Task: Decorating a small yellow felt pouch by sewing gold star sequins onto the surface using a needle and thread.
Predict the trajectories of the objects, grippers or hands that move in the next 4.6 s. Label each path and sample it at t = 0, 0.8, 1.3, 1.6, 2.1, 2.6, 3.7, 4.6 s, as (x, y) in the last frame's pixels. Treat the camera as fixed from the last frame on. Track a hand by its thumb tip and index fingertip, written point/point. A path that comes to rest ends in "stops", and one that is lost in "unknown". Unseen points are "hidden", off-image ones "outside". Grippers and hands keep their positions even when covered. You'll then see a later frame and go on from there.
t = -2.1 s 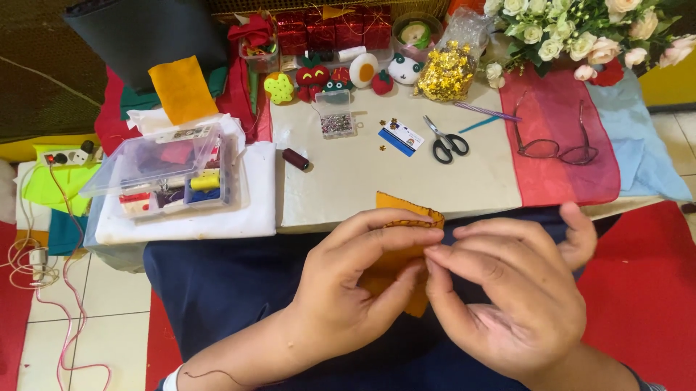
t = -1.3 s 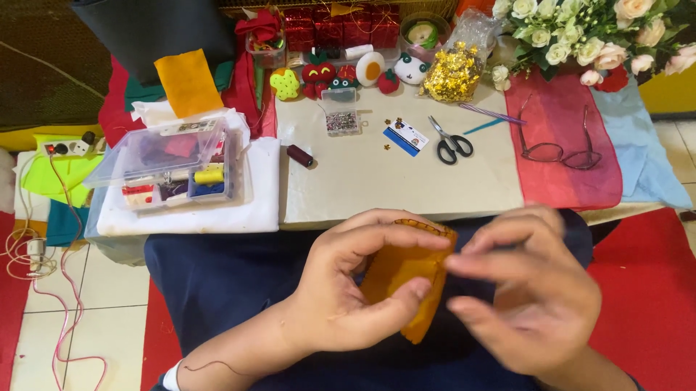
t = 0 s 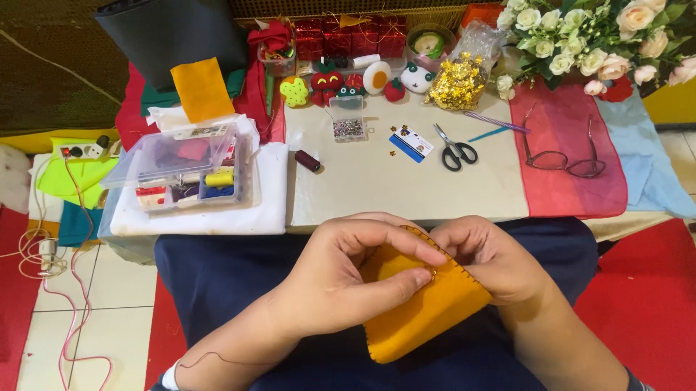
yellow felt pouch: (418, 298) (396, 301) (389, 307) (389, 309) (385, 312) (381, 316) (411, 259) (381, 336)
gold flower-shaped sequin: (433, 274) (422, 283) (414, 288) (415, 289) (411, 293) (409, 294) hidden hidden
sewing needle with dark thread: hidden hidden (573, 142) (590, 140) (617, 152) (629, 150) hidden (418, 299)
left hand: (427, 276)/(440, 260) (411, 285)/(438, 267) (404, 291)/(429, 274) (400, 289)/(429, 273) (391, 292)/(424, 278) (390, 293)/(421, 281) (392, 306)/(411, 312) (398, 365)/outside
right hand: (440, 278)/(429, 271) (480, 228)/(469, 216) (575, 154)/(574, 146) (594, 145)/(595, 146) (614, 149)/(621, 163) (620, 150)/(626, 164) (623, 151)/(631, 153) (443, 346)/(414, 338)

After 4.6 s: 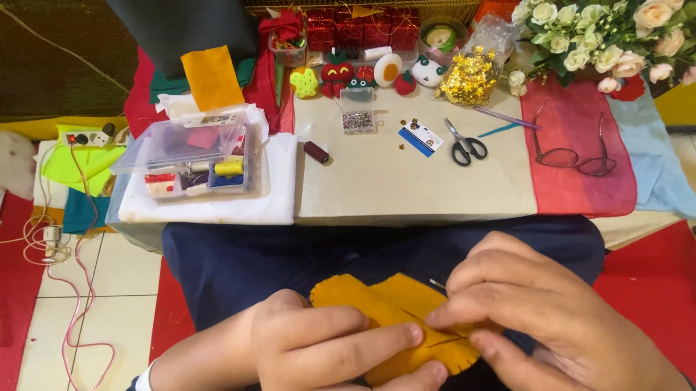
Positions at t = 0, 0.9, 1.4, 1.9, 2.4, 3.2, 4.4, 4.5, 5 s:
yellow felt pouch: (400, 320) (404, 325) (402, 325) (403, 332) (408, 336) (401, 333) (422, 315) (421, 311) (429, 291)
sewing needle with dark thread: (438, 285) (445, 294) (439, 294) (443, 284) (446, 297) (452, 318) hidden hidden hidden
left hand: (415, 351)/(438, 381) (413, 350)/(438, 382) (412, 347)/(439, 378) (416, 346)/(442, 383) (412, 350)/(440, 389) (411, 346)/(437, 389) (414, 308)/(424, 306) (414, 301)/(424, 297) (414, 278)/(430, 264)
right hand: (465, 331)/(433, 323) (452, 335)/(466, 343) (450, 333)/(464, 343) (452, 324)/(466, 331) (491, 319)/(456, 313) (454, 343)/(428, 330) (427, 274)/(420, 291) (431, 274)/(420, 287) (434, 257)/(418, 260)

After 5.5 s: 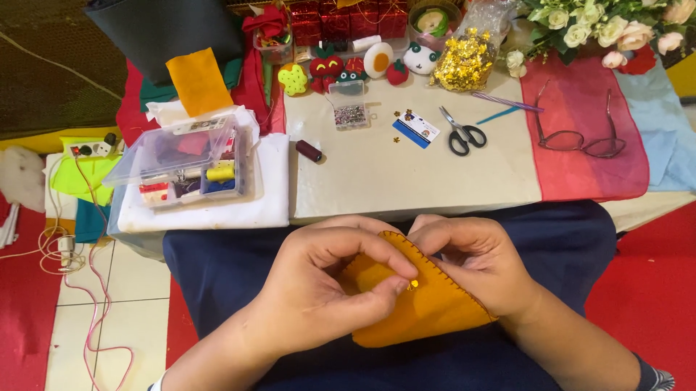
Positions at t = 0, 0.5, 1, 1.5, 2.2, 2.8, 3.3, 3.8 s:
yellow felt pouch: (420, 296) (423, 297) (422, 298) (424, 299) (418, 288) (392, 274) (365, 242) (367, 233)
gold flower-shaped sequin: (413, 283) (413, 287) (413, 283) (415, 281) (406, 264) (398, 254) (390, 245) (382, 239)
left hand: (403, 280)/(410, 271) (413, 305)/(418, 272) (415, 295)/(418, 272) (416, 292)/(419, 268) (410, 274)/(413, 255) (406, 266)/(411, 245) (391, 254)/(396, 238) (380, 250)/(385, 230)
right hand: (427, 259)/(411, 264) (428, 260)/(412, 264) (431, 263)/(414, 268) (431, 266)/(414, 266) (424, 259)/(416, 251) (412, 274)/(405, 270) (622, 271)/(633, 280) outside

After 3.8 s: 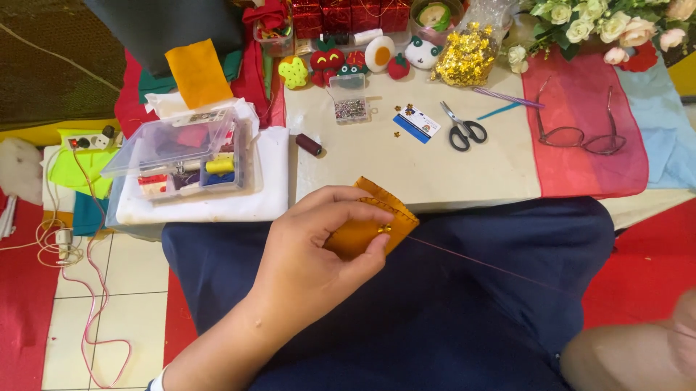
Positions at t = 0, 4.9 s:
yellow felt pouch: (370, 223) (318, 217)
left hand: (383, 240)/(387, 219) (337, 205)/(339, 200)

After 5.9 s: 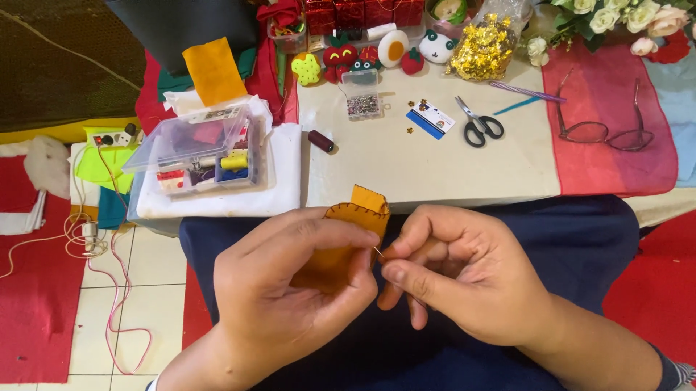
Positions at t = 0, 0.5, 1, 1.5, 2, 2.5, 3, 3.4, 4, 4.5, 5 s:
yellow felt pouch: (339, 252) (343, 253) (342, 254) (342, 250) (337, 248) (338, 245) (328, 245) (349, 257) (350, 254) (347, 257) (344, 265)
sewing needle with dark thread: (380, 253) (381, 253) (383, 252) (397, 276) (410, 265) (424, 254) (421, 231) (419, 213) (423, 227) (415, 235) (420, 231)
left hand: (363, 245)/(367, 243) (366, 245)/(371, 243) (367, 247)/(369, 243) (368, 254)/(364, 247) (370, 245)/(368, 233) (362, 251)/(367, 228) (356, 235)/(350, 223) (369, 243)/(378, 236) (393, 267)/(379, 248) (379, 260)/(377, 256) (367, 257)/(368, 258)
right hand: (389, 272)/(399, 268) (389, 267)/(399, 265) (391, 266)/(401, 264) (408, 285)/(408, 279) (403, 278)/(400, 272) (429, 269)/(432, 265) (426, 240)/(394, 238) (406, 245)/(408, 244) (410, 265)/(412, 261) (404, 273)/(404, 268) (404, 269)/(407, 266)

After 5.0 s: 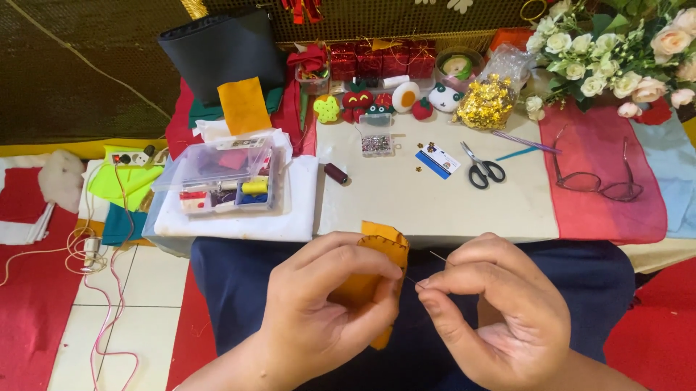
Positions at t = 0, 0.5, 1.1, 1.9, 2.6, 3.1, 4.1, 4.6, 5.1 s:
yellow felt pouch: (372, 282) (375, 284) (368, 283) (372, 285) (369, 282) (367, 283) (380, 293) stops
gold flower-shaped sequin: hidden hidden hidden (404, 286) hidden hidden (401, 312) (404, 316) (406, 320)
sewing needle with dark thread: (439, 256) (439, 262) (413, 281) (413, 294) (408, 288) (406, 290) (405, 327) (408, 331) (410, 333)
left hand: (392, 276)/(394, 276) (401, 279)/(399, 275) (394, 283)/(390, 281) (400, 284)/(393, 284) (396, 282)/(389, 281) (394, 284)/(389, 283) (400, 325)/(388, 311) (404, 324)/(393, 314) (406, 325)/(396, 315)
right hand: (424, 290)/(427, 287) (425, 294)/(426, 291) (411, 318)/(416, 326) (405, 328)/(418, 333) (404, 320)/(404, 328) (400, 325)/(399, 330) (423, 385)/(384, 350) (421, 386)/(388, 360) (417, 385)/(389, 357)

